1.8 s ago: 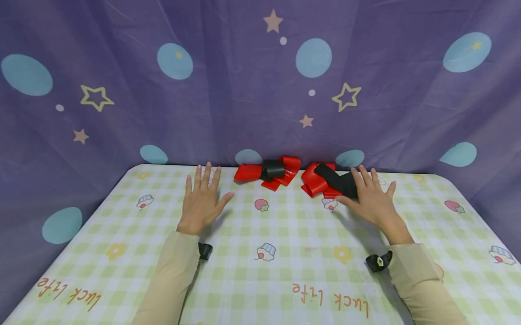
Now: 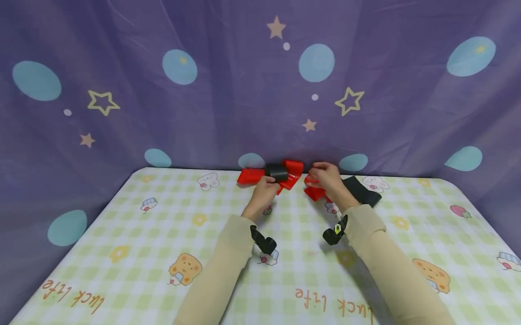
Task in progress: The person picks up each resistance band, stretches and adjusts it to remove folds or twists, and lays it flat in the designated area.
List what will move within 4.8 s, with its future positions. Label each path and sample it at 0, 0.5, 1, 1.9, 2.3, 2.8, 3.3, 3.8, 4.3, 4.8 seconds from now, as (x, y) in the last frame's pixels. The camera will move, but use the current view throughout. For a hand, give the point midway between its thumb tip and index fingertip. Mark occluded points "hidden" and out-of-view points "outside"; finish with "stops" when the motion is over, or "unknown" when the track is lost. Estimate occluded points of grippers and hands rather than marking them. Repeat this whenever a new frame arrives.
red resistance band: (291, 173) (292, 173) (290, 174) (287, 173) (289, 176) (288, 183) (283, 186) (285, 187) (281, 194) (272, 205)
folded black resistance band: (276, 172) (276, 172) (276, 172) (276, 172) (276, 172) (267, 179) (263, 183) (260, 191) (259, 197) (263, 187)
left hand: (271, 182) (277, 185) (276, 184) (279, 186) (276, 184) (282, 196) (276, 204) (275, 214) (273, 228) (265, 240)
right hand: (306, 167) (296, 167) (292, 168) (289, 161) (291, 163) (287, 169) (281, 165) (284, 158) (280, 158) (268, 167)

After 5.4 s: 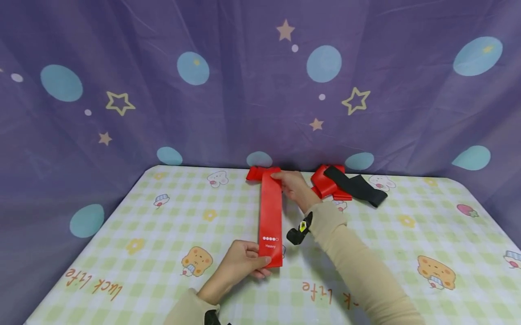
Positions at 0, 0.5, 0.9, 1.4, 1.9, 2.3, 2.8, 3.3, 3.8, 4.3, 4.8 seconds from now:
red resistance band: (271, 216) (263, 226) (257, 238) (257, 237) (261, 238) (263, 234) (262, 235) (267, 225) stops
left hand: (266, 256) (255, 275) (249, 293) (247, 292) (246, 293) (250, 289) (247, 287) (262, 258) (276, 232) (296, 215) (304, 201)
right hand: (266, 175) (259, 178) (254, 185) (263, 185) (266, 182) (266, 181) (275, 177) (293, 176) (312, 177) (328, 181) (330, 185)

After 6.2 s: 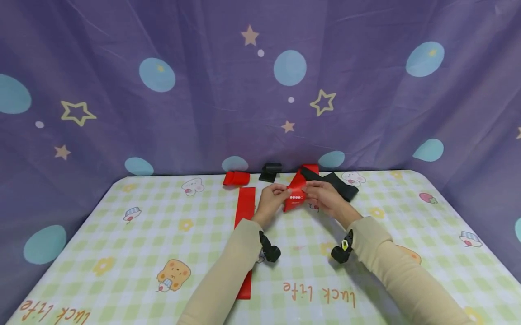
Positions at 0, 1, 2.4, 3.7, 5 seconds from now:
red resistance band: (298, 186) (289, 197) (284, 207) (274, 227) (260, 239)
left hand: (284, 190) (282, 214) (282, 237) (272, 270) (259, 284)
right hand: (296, 186) (283, 193) (282, 181) (272, 182) (255, 191)

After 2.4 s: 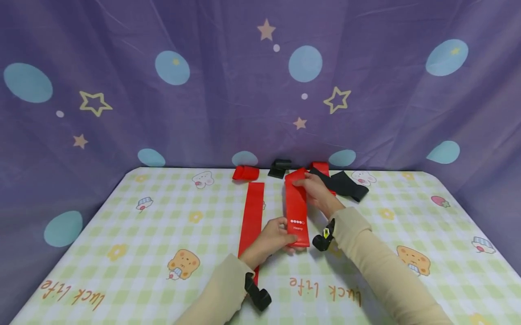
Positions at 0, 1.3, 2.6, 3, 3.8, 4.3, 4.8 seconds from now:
red resistance band: (296, 204) (285, 222) (270, 233) (276, 233) stops
left hand: (291, 234) (280, 265) (267, 278) (273, 278) (268, 300) (270, 285) (273, 247)
right hand: (291, 178) (281, 178) (264, 187) (267, 184) (271, 184) (285, 182) (295, 182)

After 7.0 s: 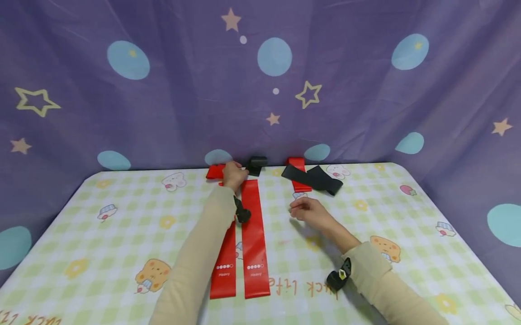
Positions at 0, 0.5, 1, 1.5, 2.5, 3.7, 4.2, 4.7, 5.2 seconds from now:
left hand: (238, 170) (240, 173) (241, 171) (240, 170) (241, 170) (275, 170) (281, 172) (292, 170) (300, 192)
right hand: (285, 209) (285, 205) (283, 200) (282, 201) (283, 200) (309, 184) (310, 187) (307, 180) (305, 184)

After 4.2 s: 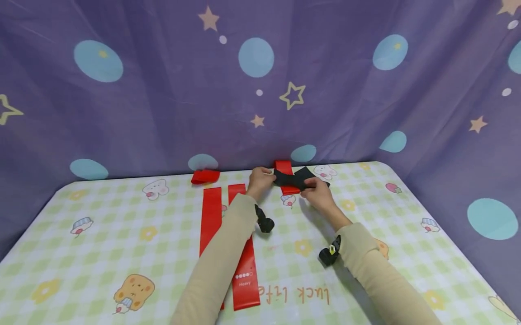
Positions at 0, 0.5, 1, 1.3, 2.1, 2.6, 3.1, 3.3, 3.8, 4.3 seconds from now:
black resistance band: (300, 179) (302, 176) (309, 181) (309, 184) (305, 182) (293, 188) (281, 188) (278, 188) (272, 207) (271, 226)
left hand: (268, 175) (279, 173) (287, 195) (286, 200) (289, 173) (275, 153) (255, 151) (247, 152) (239, 155) (249, 167)
right hand: (298, 188) (294, 182) (293, 187) (294, 192) (300, 174) (294, 195) (287, 207) (287, 207) (283, 227) (281, 265)

